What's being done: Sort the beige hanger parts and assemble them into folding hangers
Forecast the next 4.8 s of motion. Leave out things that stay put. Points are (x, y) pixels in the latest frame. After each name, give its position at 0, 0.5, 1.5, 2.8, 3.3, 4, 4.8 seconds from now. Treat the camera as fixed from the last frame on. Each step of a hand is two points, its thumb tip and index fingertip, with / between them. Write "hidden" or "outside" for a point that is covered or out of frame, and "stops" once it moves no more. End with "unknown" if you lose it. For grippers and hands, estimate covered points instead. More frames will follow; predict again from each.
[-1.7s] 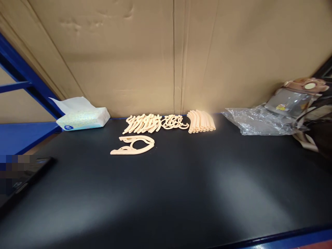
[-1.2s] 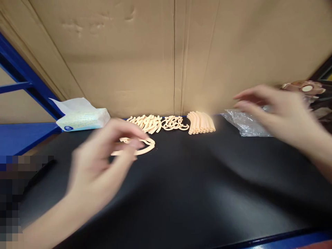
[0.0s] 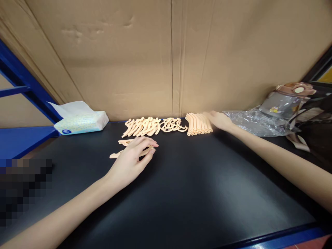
beige curved hanger arm: hidden hidden (211, 120) (177, 130) (177, 157) (178, 156) (180, 154)
beige curved hanger arm: hidden hidden (208, 121) (177, 127) (177, 152) (179, 152) (180, 150)
beige notched hanger end piece: hidden hidden hidden hidden hidden (129, 129) (137, 114)
left hand: (155, 149)/(157, 149) (156, 150)/(159, 151) (154, 149)/(157, 149) (152, 144)/(151, 131) (171, 157)/(171, 156) (132, 131)/(128, 131) (133, 123)/(133, 124)
right hand: (204, 112)/(208, 118) (203, 113)/(206, 118) (208, 116)/(209, 122) (180, 130)/(179, 136) (186, 158)/(180, 152) (186, 160)/(179, 153) (184, 157)/(180, 152)

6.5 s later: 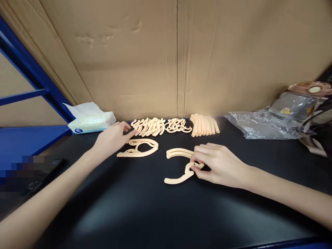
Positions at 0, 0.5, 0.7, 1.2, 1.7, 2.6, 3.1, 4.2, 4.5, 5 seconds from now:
beige notched hanger end piece: (186, 176) (183, 166) (180, 168) stops
beige notched hanger end piece: (136, 128) (131, 124) (143, 119) (192, 173) (183, 183) (181, 174) stops
left hand: (138, 131)/(131, 133) (134, 130)/(129, 133) (145, 128)/(139, 131) (185, 187)/(172, 190) (173, 192)/(169, 184) (165, 155)/(165, 156) (153, 138)/(151, 141) (180, 168)/(182, 162) (183, 170)/(184, 167) (187, 183)/(182, 173)
right hand: (194, 165)/(194, 167) (192, 161)/(191, 164) (188, 163)/(186, 164) (205, 161)/(193, 161) (197, 171)/(188, 173) (197, 155)/(191, 152) (195, 131)/(194, 133) (204, 141)/(203, 146) (199, 150)/(202, 151) (196, 160)/(191, 159)

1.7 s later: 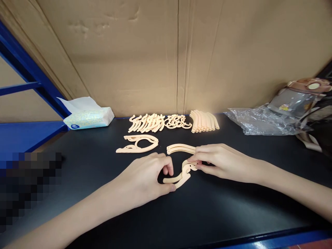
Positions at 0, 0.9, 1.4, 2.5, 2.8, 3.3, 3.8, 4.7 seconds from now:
beige notched hanger end piece: (184, 178) (182, 168) stops
left hand: (174, 186)/(170, 178) (166, 150)/(166, 151) (153, 133)/(151, 137) (181, 163)/(183, 156) (184, 164)/(185, 162) (188, 177)/(183, 167) (169, 147)/(169, 151) (167, 147)/(166, 151)
right hand: (198, 165)/(189, 168) (198, 149)/(191, 147) (196, 127)/(194, 129) (205, 136)/(205, 140) (201, 144)/(203, 145) (198, 154)/(192, 154) (201, 148)/(196, 151) (197, 154)/(194, 159)

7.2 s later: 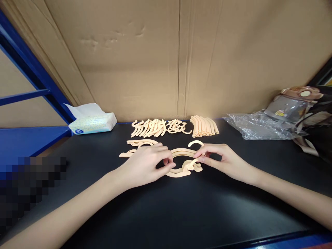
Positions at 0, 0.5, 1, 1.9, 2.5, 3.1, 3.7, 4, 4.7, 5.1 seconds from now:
beige curved hanger arm: (188, 154) (188, 154) (188, 154) (179, 142) (170, 156) (169, 161) (171, 156) (169, 156) (165, 150) (167, 154)
beige hanger hook: (200, 154) (205, 146) (205, 146) (204, 146) (200, 147) (202, 144) (200, 147) (200, 148) (191, 167) (201, 144)
left hand: (173, 163)/(169, 167) (169, 157)/(164, 160) (172, 158)/(167, 158) (160, 132)/(157, 134) (175, 154)/(177, 157) (180, 164)/(187, 161) (182, 168)/(193, 160) (174, 164)/(191, 158) (177, 158)/(190, 148) (181, 161)/(190, 155)
right hand: (198, 159)/(194, 160) (209, 149)/(211, 156) (208, 149)/(207, 155) (206, 144)/(203, 147) (199, 149)/(197, 148) (199, 152)/(196, 151) (199, 156)/(196, 157) (197, 155)/(195, 157) (192, 169)/(192, 172) (201, 147)/(199, 149)

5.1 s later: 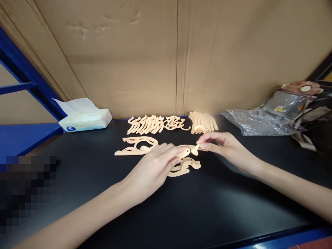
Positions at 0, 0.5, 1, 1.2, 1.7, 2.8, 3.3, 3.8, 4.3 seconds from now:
beige curved hanger arm: (165, 152) (168, 155) (167, 155) (168, 167) (154, 168) (155, 173) (155, 171) (156, 172) (159, 169)
beige curved hanger arm: (190, 147) (190, 147) (190, 147) (190, 146) (190, 143) (193, 153) (194, 153) (194, 158) (195, 164)
beige hanger hook: (200, 140) (200, 144) (201, 143) (194, 138) (169, 131) (176, 138) (178, 137) (180, 139) (183, 141)
left hand: (179, 158)/(189, 152) (180, 163)/(193, 154) (180, 162)/(189, 160) (180, 162)/(187, 153) (174, 143)/(172, 150) (177, 150)/(181, 150) (178, 152)/(182, 150) (179, 156)/(182, 155) (179, 160)/(182, 156)
right hand: (200, 144)/(198, 146) (197, 151)/(195, 154) (197, 150)/(195, 154) (200, 148)/(194, 143) (199, 143)/(197, 147) (198, 154)/(197, 153) (199, 155)/(201, 155) (199, 159)/(202, 158) (198, 164)/(203, 168)

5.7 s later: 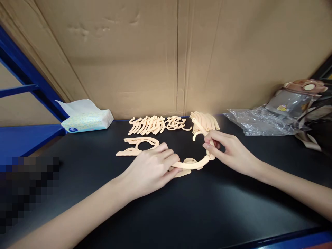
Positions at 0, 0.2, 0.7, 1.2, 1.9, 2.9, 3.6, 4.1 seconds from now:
beige curved hanger arm: (192, 166) (190, 163) (192, 159) (198, 149) (197, 147) (195, 151) (194, 154) (194, 159)
beige curved hanger arm: (203, 131) (201, 135) (194, 140) (198, 138) (198, 139) (193, 139) (192, 140) (189, 140)
beige notched hanger end piece: (182, 167) (182, 167) (182, 167) (182, 167) (189, 169) (171, 164) (172, 161) (173, 165)
beige hanger hook: (201, 136) (199, 138) (190, 149) (198, 143) (197, 142) (194, 144) (193, 146) (190, 148)
left hand: (181, 166)/(175, 167) (173, 158)/(176, 154) (180, 158)/(175, 154) (187, 178)/(194, 164) (187, 180)/(191, 174) (186, 165)/(170, 160) (179, 163)/(186, 148) (181, 166)/(186, 165)
right hand: (205, 145)/(211, 150) (206, 148)/(203, 149) (200, 164)/(202, 163) (204, 153)/(208, 153) (204, 151)/(205, 152) (203, 155)/(198, 154) (201, 158)/(200, 158) (200, 162)/(195, 154)

